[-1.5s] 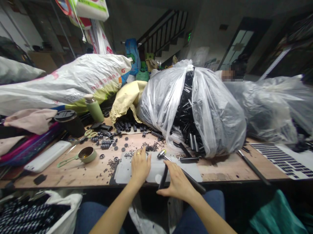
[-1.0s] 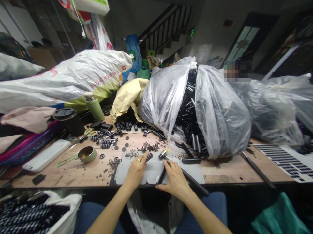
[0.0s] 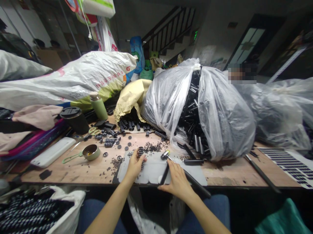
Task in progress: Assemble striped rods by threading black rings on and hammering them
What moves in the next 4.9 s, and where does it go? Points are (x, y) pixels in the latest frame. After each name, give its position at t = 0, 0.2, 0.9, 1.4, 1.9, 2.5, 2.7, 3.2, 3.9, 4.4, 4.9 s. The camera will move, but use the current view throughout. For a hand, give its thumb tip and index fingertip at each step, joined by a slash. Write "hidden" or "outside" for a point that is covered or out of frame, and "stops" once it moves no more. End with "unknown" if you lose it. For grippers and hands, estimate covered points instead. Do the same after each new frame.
small hammer with black handle: (188, 175) (188, 175) (188, 175) (188, 175) (188, 175) (188, 175) (186, 172) (182, 184) (178, 169) stops
striped ring rod: (141, 158) (143, 158) (145, 154) (152, 170) (154, 173) (159, 167) (159, 167) (156, 168) (159, 200) hidden hidden
black plastic sleeve: (164, 175) (164, 175) (164, 176) (158, 171) (157, 171) (162, 165) (162, 166) (158, 167) (159, 198) hidden hidden
black plastic sleeve: (189, 152) (189, 152) (189, 152) (189, 152) (189, 152) (189, 152) (189, 152) (189, 152) (189, 152) (189, 152) (172, 153)
left hand: (145, 154)/(142, 147) (146, 154)/(142, 144) (147, 151)/(147, 146) (154, 154)/(158, 153) (158, 155)/(161, 157) (157, 173)/(163, 164) (156, 171)/(162, 165) (167, 181)/(164, 165) (132, 147)/(132, 145) (120, 138)/(118, 136) (162, 155)/(162, 155)
right hand: (161, 188)/(167, 161) (161, 189)/(167, 161) (161, 190)/(167, 160) (157, 189)/(158, 154) (156, 186)/(157, 154) (167, 175)/(169, 161) (183, 172)/(185, 175) (181, 183)/(179, 191) (178, 169)/(181, 176) (181, 161)/(184, 160) (173, 152)/(171, 154)

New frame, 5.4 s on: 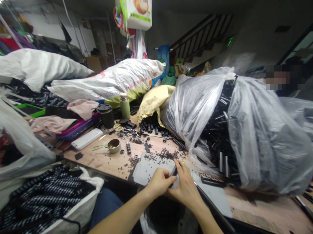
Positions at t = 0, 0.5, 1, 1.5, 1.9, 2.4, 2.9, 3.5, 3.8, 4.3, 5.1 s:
striped ring rod: (129, 149) (132, 150) (135, 152) (147, 159) (147, 161) (138, 162) (140, 161) (137, 159) (141, 158) (141, 160) (138, 158)
black plastic sleeve: (174, 172) (175, 163) (172, 155) stops
left hand: (176, 174)/(173, 181) (144, 141)/(141, 140) (147, 154)/(151, 153) (152, 158)/(154, 154) (151, 162)/(153, 159) (143, 159)/(144, 158) (145, 161)/(147, 156) (142, 157)/(143, 153) (145, 158)/(146, 152) (146, 160)/(147, 155) (144, 157)/(144, 153)
right hand: (170, 184)/(176, 160) (164, 167)/(173, 154) (156, 148)/(153, 148) (155, 147)/(155, 151) (155, 152)/(155, 154) (146, 150)/(147, 149) (147, 153)/(147, 157) (148, 146)/(148, 146) (148, 151)/(148, 153) (148, 151)/(148, 154) (149, 144)/(149, 145)

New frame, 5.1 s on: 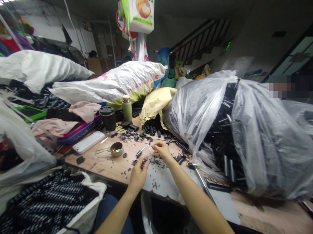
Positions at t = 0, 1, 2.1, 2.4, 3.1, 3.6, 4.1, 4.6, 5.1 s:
small hammer with black handle: (204, 189) (204, 189) (204, 189) (204, 189) (204, 189) (204, 189) (210, 200) (214, 222) (203, 211)
striped ring rod: (144, 163) hidden (176, 186) (178, 186) (180, 187) (179, 189) (181, 184) (177, 182) (172, 175)
black plastic sleeve: (181, 160) hidden (182, 185) (185, 186) (187, 188) (185, 189) (187, 184) (183, 182) (176, 174)
right hand: (153, 147)/(153, 148) (174, 170)/(173, 169) (174, 207)/(182, 165) (178, 204)/(184, 168) (179, 206)/(186, 170) (179, 205)/(185, 171) (205, 197)/(208, 192) (217, 225)/outside (207, 216)/(195, 210)

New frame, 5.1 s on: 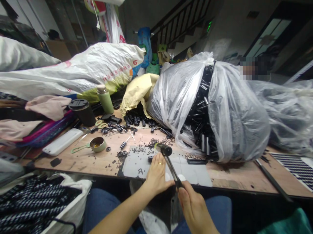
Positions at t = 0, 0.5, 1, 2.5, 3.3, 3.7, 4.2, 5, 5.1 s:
small hammer with black handle: (179, 185) (169, 176) (181, 166) (183, 170) stops
striped ring rod: hidden hidden hidden (149, 149) (149, 154) (149, 156) (150, 153) (141, 154) (141, 153)
black plastic sleeve: hidden hidden hidden hidden (187, 143) (187, 142) (160, 157) (146, 152) (145, 152)
left hand: (174, 178)/(165, 156) (169, 172)/(165, 153) (162, 163)/(165, 158) (153, 147)/(154, 143) unknown
right hand: (181, 188)/(173, 185) (169, 177)/(169, 185) (181, 171)/(182, 178) (162, 138)/(160, 140) (188, 145)/(185, 144) (191, 143)/(189, 145) (155, 162)/(155, 150) (149, 178)/(144, 162) (149, 176)/(147, 157)

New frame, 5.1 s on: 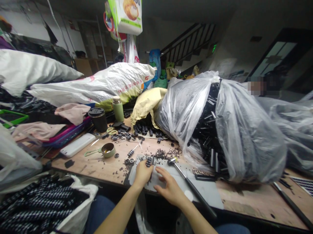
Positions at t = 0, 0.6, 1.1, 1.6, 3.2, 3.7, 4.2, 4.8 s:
small hammer with black handle: (190, 185) (190, 185) (190, 185) (193, 184) (197, 185) (200, 178) (205, 182) (205, 182)
striped ring rod: (149, 162) (155, 178) (160, 182) (167, 179) hidden hidden hidden hidden
black plastic sleeve: (153, 161) (159, 176) (163, 180) (171, 177) hidden hidden hidden hidden
striped ring rod: hidden hidden hidden hidden hidden hidden (169, 149) (157, 172)
left hand: (155, 166)/(152, 166) (158, 161)/(160, 165) (165, 163)/(166, 170) (165, 182)/(172, 176) (162, 157)/(161, 150) unknown
right hand: (156, 187)/(155, 167) (155, 200)/(160, 159) (160, 198)/(165, 163) (186, 183)/(189, 179) (193, 185)/(196, 190) (189, 183)/(191, 187) (208, 144)/(208, 141) (190, 164)/(191, 159)

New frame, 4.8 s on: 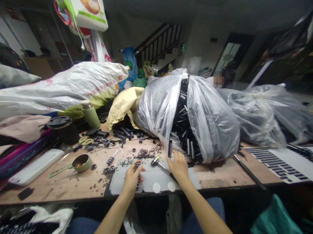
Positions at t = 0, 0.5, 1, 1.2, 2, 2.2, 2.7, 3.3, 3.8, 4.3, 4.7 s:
small hammer with black handle: (172, 175) (172, 175) (172, 175) (172, 175) (172, 175) (172, 175) (172, 175) (172, 175) (179, 168) (183, 178) (167, 192)
striped ring rod: (138, 174) (140, 176) (138, 177) (142, 176) (139, 175) (135, 171) (142, 174) (148, 183) (151, 176) (151, 178) (149, 178)
black plastic sleeve: (170, 148) (172, 150) (175, 151) (162, 165) (162, 175) (161, 177) (159, 179) (151, 181) (154, 174) (155, 175) (152, 175)
left hand: (144, 165)/(142, 161) (145, 168)/(143, 164) (144, 168)/(143, 165) (150, 167)/(150, 166) (137, 179)/(137, 173) (138, 171)/(135, 168) (141, 159)/(145, 157) (150, 161)/(153, 169) (151, 181)/(157, 173) (147, 180)/(154, 173) (163, 193)/(157, 174)
right hand: (170, 158)/(171, 153) (174, 152)/(178, 149) (173, 150)/(176, 148) (160, 166)/(160, 164) (158, 186)/(163, 164) (159, 189)/(163, 164) (156, 198)/(160, 163) (149, 204)/(150, 163) (165, 177)/(166, 164) (181, 179)/(180, 184) (171, 192)/(170, 202)

